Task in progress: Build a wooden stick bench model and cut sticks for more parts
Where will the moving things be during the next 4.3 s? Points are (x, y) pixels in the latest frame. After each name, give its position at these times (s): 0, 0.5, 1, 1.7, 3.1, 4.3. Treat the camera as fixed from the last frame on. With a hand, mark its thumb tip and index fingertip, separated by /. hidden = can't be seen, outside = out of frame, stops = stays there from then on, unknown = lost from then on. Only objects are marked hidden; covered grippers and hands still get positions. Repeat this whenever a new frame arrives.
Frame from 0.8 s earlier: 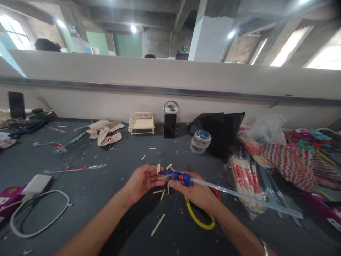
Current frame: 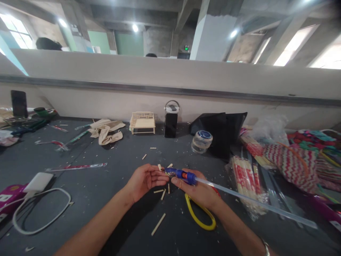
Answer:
blue hot glue gun: (183, 175) (181, 179) (191, 171) hidden (199, 177) (199, 177)
short wooden stick piece: (160, 167) (158, 167) (154, 164) (148, 160) (156, 171) (159, 176)
short wooden stick piece: (170, 166) (170, 166) (170, 166) (170, 166) (164, 173) hidden
left hand: (156, 169)/(163, 170) (159, 167)/(163, 167) (153, 164)/(158, 164) (148, 160)/(153, 159) (155, 170)/(161, 169) (160, 178)/(165, 177)
right hand: (174, 180)/(176, 183) (172, 184)/(180, 187) (194, 175)/(196, 174) (178, 174)/(174, 176) (165, 167)/(165, 170) (161, 180)/(159, 165)

